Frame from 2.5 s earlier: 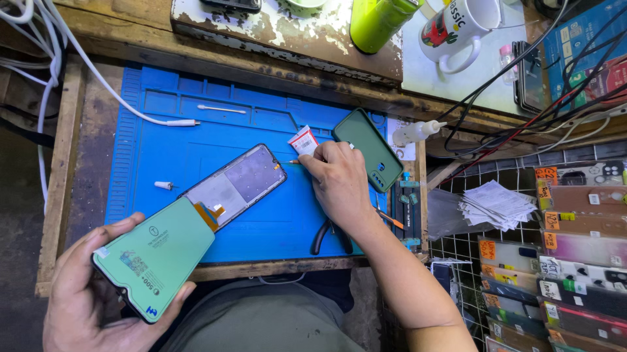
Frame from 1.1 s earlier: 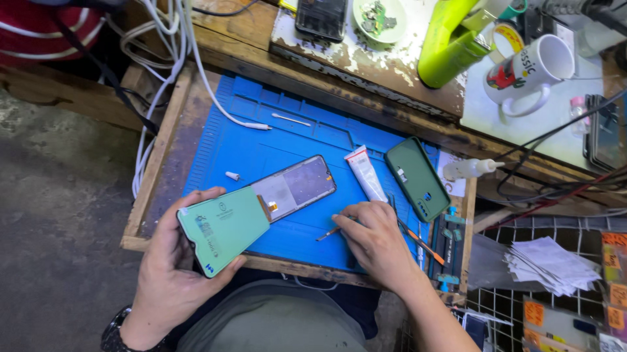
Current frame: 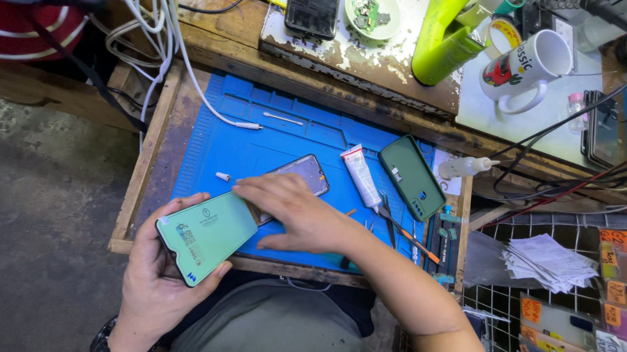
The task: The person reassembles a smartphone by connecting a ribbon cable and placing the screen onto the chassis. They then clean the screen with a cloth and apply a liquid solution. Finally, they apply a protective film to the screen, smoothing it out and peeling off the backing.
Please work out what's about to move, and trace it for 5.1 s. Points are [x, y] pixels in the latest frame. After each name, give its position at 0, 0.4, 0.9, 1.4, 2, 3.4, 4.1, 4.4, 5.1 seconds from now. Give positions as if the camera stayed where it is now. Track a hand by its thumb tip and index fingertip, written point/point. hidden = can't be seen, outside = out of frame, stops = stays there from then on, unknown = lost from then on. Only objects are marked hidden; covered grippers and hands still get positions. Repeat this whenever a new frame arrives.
phone screen with green backing film: [207, 236] [200, 244] [208, 242] [210, 238] [167, 235] [213, 219] [223, 222] [225, 233] [218, 229]
open phone chassis: [294, 178] [311, 182] [357, 199] stops
dark green phone case: [412, 178] [412, 178] [412, 178] [412, 178] [412, 178] [412, 178] [446, 181] [425, 168] [321, 131]
left hand: [225, 266]/[179, 201] [239, 264]/[198, 194] [247, 259]/[206, 195] [252, 256]/[213, 190] [205, 249]/[203, 196] [240, 236]/[227, 182] [257, 244]/[224, 178] [260, 253]/[226, 185] [256, 253]/[221, 185]
right hand: [265, 248]/[236, 189] [252, 247]/[229, 190] [322, 207]/[315, 181] [361, 251]/[351, 232] [420, 243]/[429, 238] [368, 313]/[374, 314] [427, 213]/[433, 201] [415, 201]/[415, 191] [383, 250]/[383, 245]

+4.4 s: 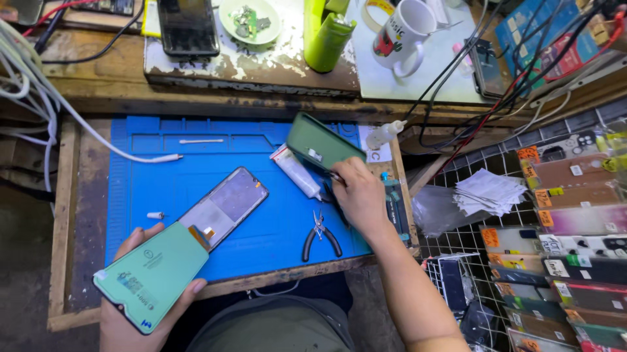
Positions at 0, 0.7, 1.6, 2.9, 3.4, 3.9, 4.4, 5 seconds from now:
phone screen with green backing film: [152, 275] [145, 273] [137, 250] [130, 227] [132, 227] [128, 234] [129, 236] [143, 231]
thin copper-handled blade tool: hidden hidden [326, 262] hidden hidden hidden [268, 272] hidden
dark green phone case: [325, 148] [199, 147] stops
wooden storage drawer with papers and cloth: hidden hidden hidden hidden hidden hidden [255, 262] [268, 274]
left hand: [198, 281]/[138, 228] [196, 281]/[133, 229] [192, 258]/[130, 209] [185, 240]/[120, 189] [186, 240]/[114, 189] [184, 242]/[114, 192] [187, 248]/[120, 198] [192, 240]/[130, 196]
right hand: [336, 180]/[332, 170] [313, 234]/[312, 229] [316, 235]/[319, 232] [296, 210]/[295, 187] [260, 180]/[257, 161] [258, 178]/[254, 164] [267, 272]/[263, 265] [278, 310]/[274, 303]

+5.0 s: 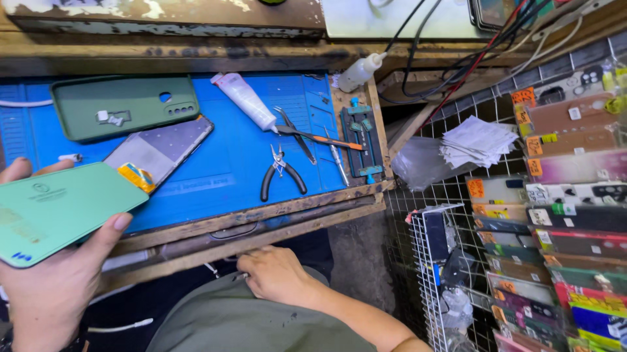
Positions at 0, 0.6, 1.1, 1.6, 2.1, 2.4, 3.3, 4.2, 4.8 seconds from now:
phone screen with green backing film: [59, 207] [73, 208] [102, 209] [94, 211] [100, 213] [113, 206] [109, 207] [56, 236] [54, 240]
thin copper-handled blade tool: hidden hidden hidden hidden hidden hidden [343, 248] [247, 193] [182, 171]
blue cloth: hidden [285, 224] [285, 224] [285, 224] [299, 222] [319, 217] [309, 215] stops
left hand: [128, 214]/[32, 166] [132, 213]/[93, 181] [138, 217]/[101, 184] [141, 216]/[96, 180] [146, 218]/[121, 197] [150, 217]/[117, 188] [144, 219]/[110, 188] [127, 237]/[20, 189] [119, 240]/[23, 193]
right hand: [253, 277]/[249, 271] [310, 236]/[305, 216] [308, 221]/[308, 216] [305, 216]/[302, 211] [332, 228]/[317, 213] [339, 240]/[327, 221] [353, 250]/[342, 236] [240, 198]/[232, 187] [197, 191]/[180, 183]

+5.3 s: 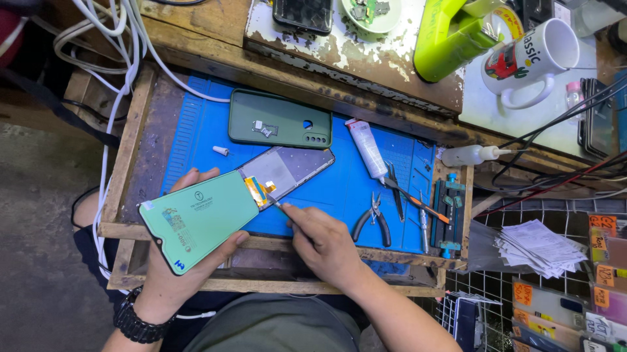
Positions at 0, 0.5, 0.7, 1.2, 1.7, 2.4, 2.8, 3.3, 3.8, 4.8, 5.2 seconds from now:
phone screen with green backing film: [198, 219] [203, 220] [202, 218] [202, 219] [203, 218] [206, 219] [204, 219] [223, 215] [248, 199] [264, 203] [265, 203]
thin copper-handled blade tool: [287, 213] [280, 212] [279, 208] [274, 177] [272, 173] [272, 164] [266, 159] [272, 162] [277, 162] hidden hidden
left hand: [243, 237]/[196, 173] [244, 237]/[198, 175] [244, 237]/[198, 175] [241, 236]/[198, 173] [240, 237]/[199, 174] [243, 237]/[203, 174] [242, 236]/[200, 175] [259, 233]/[215, 168] [282, 224]/[244, 150] [287, 226]/[259, 151] [288, 226]/[259, 152]
right hand: [296, 230]/[285, 204] [293, 235]/[281, 206] [296, 229]/[284, 202] [291, 187]/[279, 174] [287, 181]/[275, 172] [293, 168]/[280, 163] [279, 170]/[264, 154] [283, 170]/[268, 157] [290, 166]/[277, 153] [281, 179]/[265, 165] [282, 178]/[266, 163]

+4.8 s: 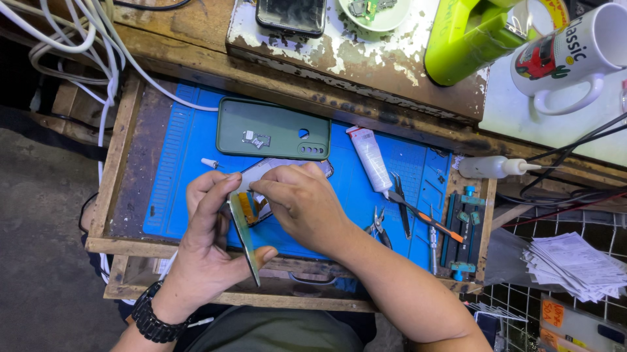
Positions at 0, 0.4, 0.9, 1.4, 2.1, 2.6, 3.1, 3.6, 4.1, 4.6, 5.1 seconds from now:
phone screen with green backing film: [244, 235] [245, 235] [244, 236] [245, 237] [250, 242] [237, 229] [222, 228] [212, 225] [213, 224] [220, 231] [222, 226]
left hand: [273, 256]/[237, 179] [274, 257]/[237, 181] [274, 259]/[237, 180] [272, 259]/[239, 182] [277, 262]/[245, 184] [269, 252]/[227, 175] [264, 250]/[211, 178] [255, 250]/[201, 175] [254, 250]/[205, 176] [258, 256]/[208, 179] [257, 254]/[208, 180]
right hand: [271, 201]/[252, 187] [271, 201]/[252, 186] [269, 200]/[250, 188] [271, 201]/[252, 187] [258, 205]/[256, 197] [285, 228]/[285, 222] [363, 215]/[349, 203] [331, 169]/[331, 160] [447, 292]/[436, 282] [438, 320]/[428, 302] [315, 190]/[316, 162]

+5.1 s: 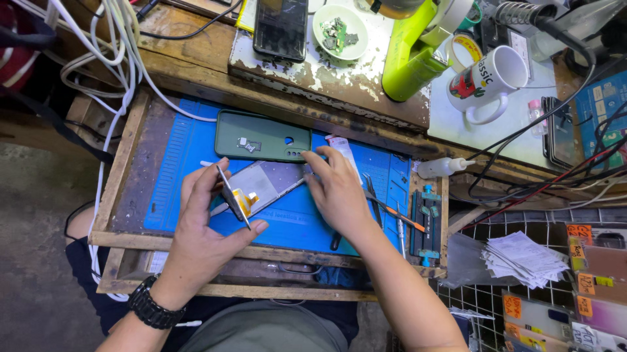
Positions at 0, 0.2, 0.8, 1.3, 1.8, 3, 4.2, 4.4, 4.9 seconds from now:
phone screen with green backing film: [233, 198] [230, 197] [214, 207] [207, 227] [225, 218] [277, 198] [252, 202] stops
open phone chassis: [265, 185] [264, 182] [259, 187] [246, 200] [257, 201] [257, 201] [198, 211] stops
left hand: [262, 224]/[224, 158] [261, 223]/[222, 156] [247, 234]/[208, 164] [229, 254]/[206, 176] [228, 253]/[220, 172] [177, 222]/[180, 203] [202, 225]/[206, 197] [199, 223]/[204, 199] [192, 227]/[182, 200]
right hand: [306, 175]/[306, 152] [307, 160]/[306, 153] [310, 158]/[310, 152] [303, 202]/[310, 176] [305, 228]/[314, 188] [314, 226]/[279, 196] [291, 228]/[256, 200] stops

